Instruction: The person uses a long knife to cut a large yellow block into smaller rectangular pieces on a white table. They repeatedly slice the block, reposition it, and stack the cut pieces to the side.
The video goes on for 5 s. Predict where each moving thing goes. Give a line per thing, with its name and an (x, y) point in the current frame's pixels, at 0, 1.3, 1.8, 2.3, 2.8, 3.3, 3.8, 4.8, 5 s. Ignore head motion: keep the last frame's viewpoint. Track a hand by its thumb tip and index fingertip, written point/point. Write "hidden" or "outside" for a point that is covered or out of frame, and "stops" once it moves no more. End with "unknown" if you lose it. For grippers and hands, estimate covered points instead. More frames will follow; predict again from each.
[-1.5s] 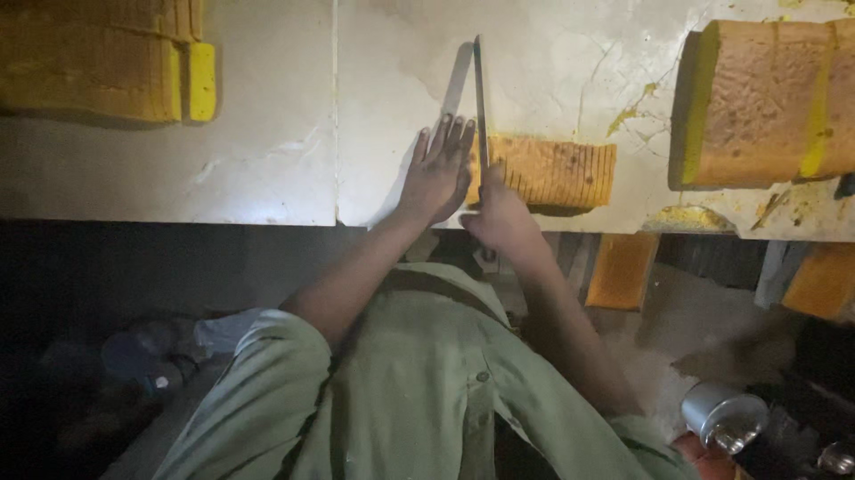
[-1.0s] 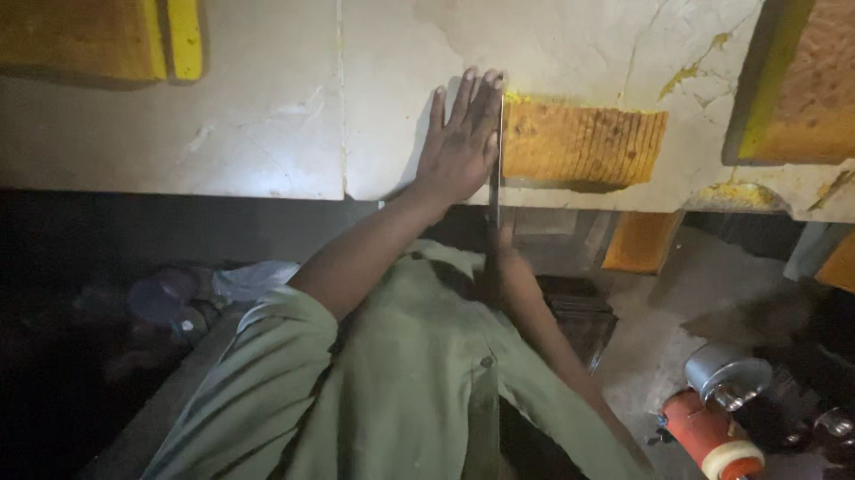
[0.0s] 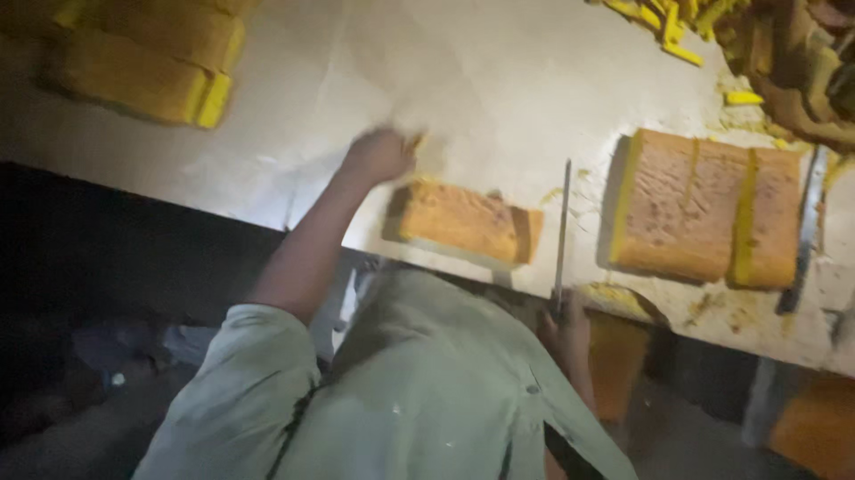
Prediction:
long knife: (562, 243) (267, 131) (433, 145) outside (396, 78) (650, 212) (570, 354) (663, 252) (610, 280)
yellow cake loaf with brown crust: (468, 223) (219, 171) (356, 159) outside outside hidden hidden hidden hidden
yellow cake loaf with brown crust: (655, 203) (655, 203) (655, 203) (655, 203) (655, 203) (655, 203) (655, 203) (625, 218) (563, 224)
left hand: (413, 154)/(401, 150) (209, 204)/(161, 171) (309, 172)/(311, 152) outside (332, 150)/(342, 129) (338, 183)/(331, 147) (510, 290)/(524, 250) (638, 195)/(650, 158) (535, 184)/(535, 144)
right hand: (541, 311)/(556, 296) (308, 188)/(306, 168) (416, 204)/(416, 187) (417, 4)/(430, 11) (398, 130)/(413, 121) (582, 262)/(593, 266) (532, 410)/(552, 409) (617, 305)/(631, 304) (597, 285)/(604, 280)

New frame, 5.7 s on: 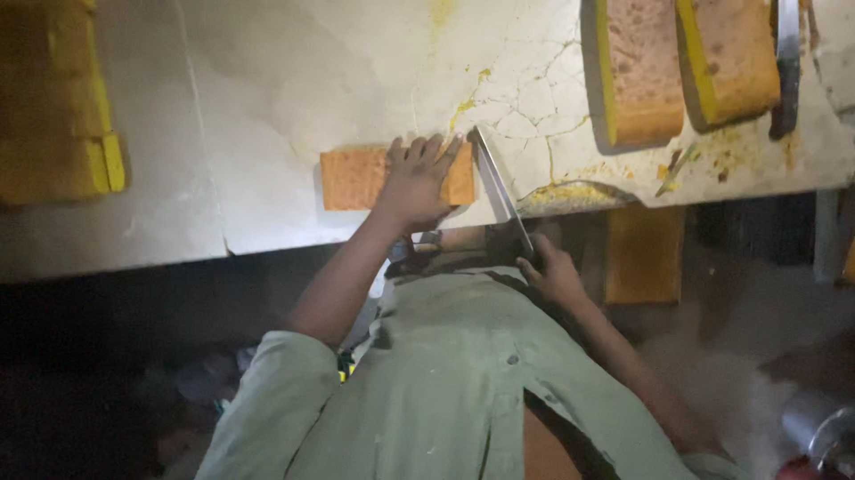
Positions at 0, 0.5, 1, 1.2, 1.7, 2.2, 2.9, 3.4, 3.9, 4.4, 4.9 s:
long knife: (505, 200) (470, 157) (481, 238) (465, 183) (516, 250) (455, 144) (455, 149) (462, 203) (460, 229) (437, 145) (455, 187)
yellow cake loaf with brown crust: (398, 177) (376, 188) stops
left hand: (457, 205)/(458, 137) (453, 186)/(444, 138) (452, 194)/(445, 145) (452, 190)/(443, 140) (439, 160)/(436, 123) (443, 178)/(436, 136) (442, 176)/(434, 134) (445, 183)/(432, 139) (440, 185)/(429, 142) (433, 180)/(422, 135) (433, 182)/(419, 141)
right hand: (519, 261)/(525, 242) (483, 224)/(491, 206) (483, 311)/(495, 302) (457, 259)/(473, 242) (509, 308)/(528, 299) (457, 220)/(473, 194) (461, 225)/(474, 194) (466, 277)/(474, 236) (450, 322)/(479, 264) (439, 227)/(455, 195) (461, 261)/(475, 224)

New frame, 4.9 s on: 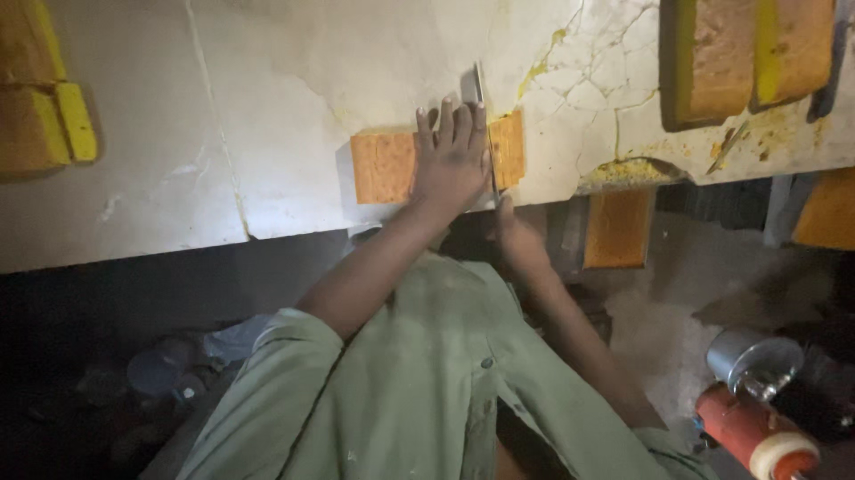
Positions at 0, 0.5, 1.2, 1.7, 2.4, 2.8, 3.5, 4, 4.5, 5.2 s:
long knife: (490, 157) (504, 213) (501, 214) (471, 126) (457, 122) (472, 167) (465, 172) (473, 206) (444, 114) (433, 115)
left hand: (485, 154)/(475, 106) (481, 157)/(470, 109) (474, 159)/(464, 108) (466, 151)/(455, 102) (458, 151)/(447, 105) (461, 156)/(444, 107) (456, 156)/(439, 109) (450, 157)/(435, 109) (443, 155)/(430, 104) (433, 158)/(419, 107)
right hand: (495, 236)/(511, 197) (508, 307)/(526, 264) (499, 310)/(514, 262) (467, 220)/(484, 179) (446, 209)/(470, 171) (476, 246)/(490, 207) (475, 246)/(481, 205) (488, 256)/(472, 256) (438, 206)/(457, 160) (428, 200)/(447, 163)

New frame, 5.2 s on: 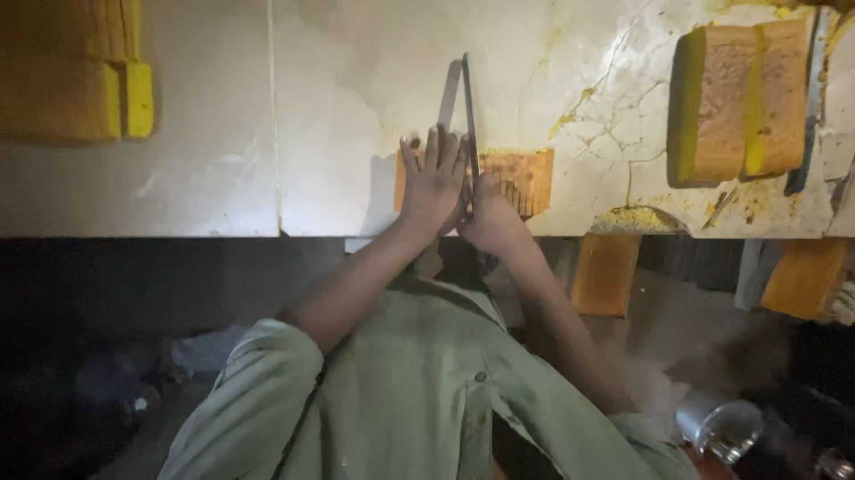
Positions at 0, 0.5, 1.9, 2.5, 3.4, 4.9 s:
long knife: (473, 147) (472, 181) (462, 221) (466, 220) (462, 240) (456, 240)
left hand: (465, 185)/(461, 138) (468, 179)/(459, 138) (452, 178)/(446, 134) (451, 186)/(446, 142) (442, 186)/(438, 141) (431, 184)/(426, 139)
right hand: (458, 222)/(479, 191) (452, 264)/(479, 216) (464, 285)/(475, 263) (457, 321)/(484, 269) (462, 318)/(475, 284) (444, 331)/(468, 297)

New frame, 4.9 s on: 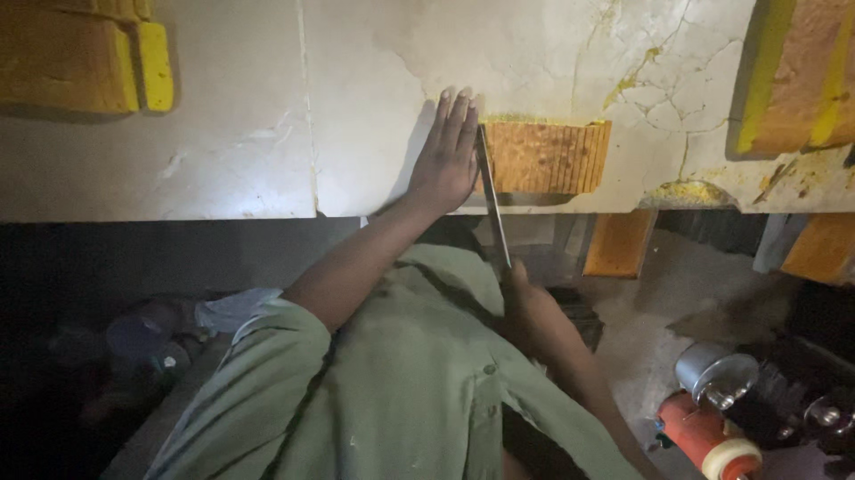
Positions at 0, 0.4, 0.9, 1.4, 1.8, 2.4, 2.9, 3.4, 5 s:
long knife: (496, 213) (478, 124) (471, 181) (475, 188) (468, 151) (469, 213) (498, 129) (621, 158) outside
yellow cake loaf with brown crust: (524, 157) (524, 157) (524, 157) (524, 157) (524, 157) (524, 157) (524, 157) (524, 157) outside
thin yellow cake end slice: hidden hidden hidden hidden hidden hidden (441, 145) (423, 105) hidden
left hand: (473, 154)/(471, 104) (465, 147)/(460, 95) (467, 153)/(460, 100) (462, 151)/(458, 101) (459, 152)/(458, 100) (452, 153)/(451, 106) (439, 139)/(425, 106) (431, 101)/(415, 88) unknown
right hand: (483, 308)/(507, 273) (469, 208)/(485, 160) (463, 258)/(483, 220) (470, 244)/(477, 227) (467, 225)/(484, 173) (481, 262)/(473, 273) (480, 222)/(500, 202) (596, 228)/(612, 215) outside

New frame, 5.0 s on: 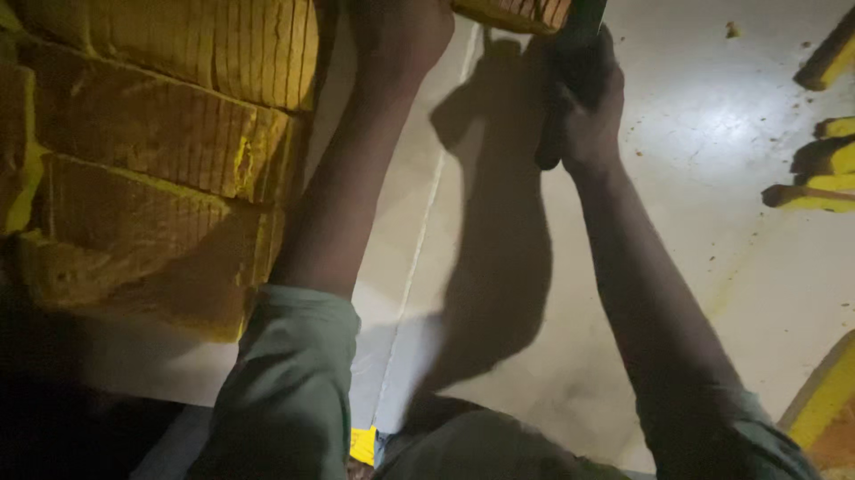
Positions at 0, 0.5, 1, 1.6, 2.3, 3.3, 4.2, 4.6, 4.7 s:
long knife: (577, 47) (552, 291) (741, 444) (726, 452) (845, 411) (651, 417) (650, 396) (598, 429) (599, 408)
yellow cake loaf with brown crust: (510, 11) outside hidden hidden hidden hidden hidden hidden hidden
yellow cake loaf with brown crust: (828, 413) (828, 413) (828, 413) (828, 413) (853, 422) (641, 438) (584, 456) stops
right hand: (559, 94)/(557, 53) (601, 343)/(604, 329) (728, 454)/(728, 446) outside (770, 451)/(776, 444) (625, 468)/(635, 453) (621, 445)/(647, 426) outside/(593, 476) (566, 473)/(595, 451)

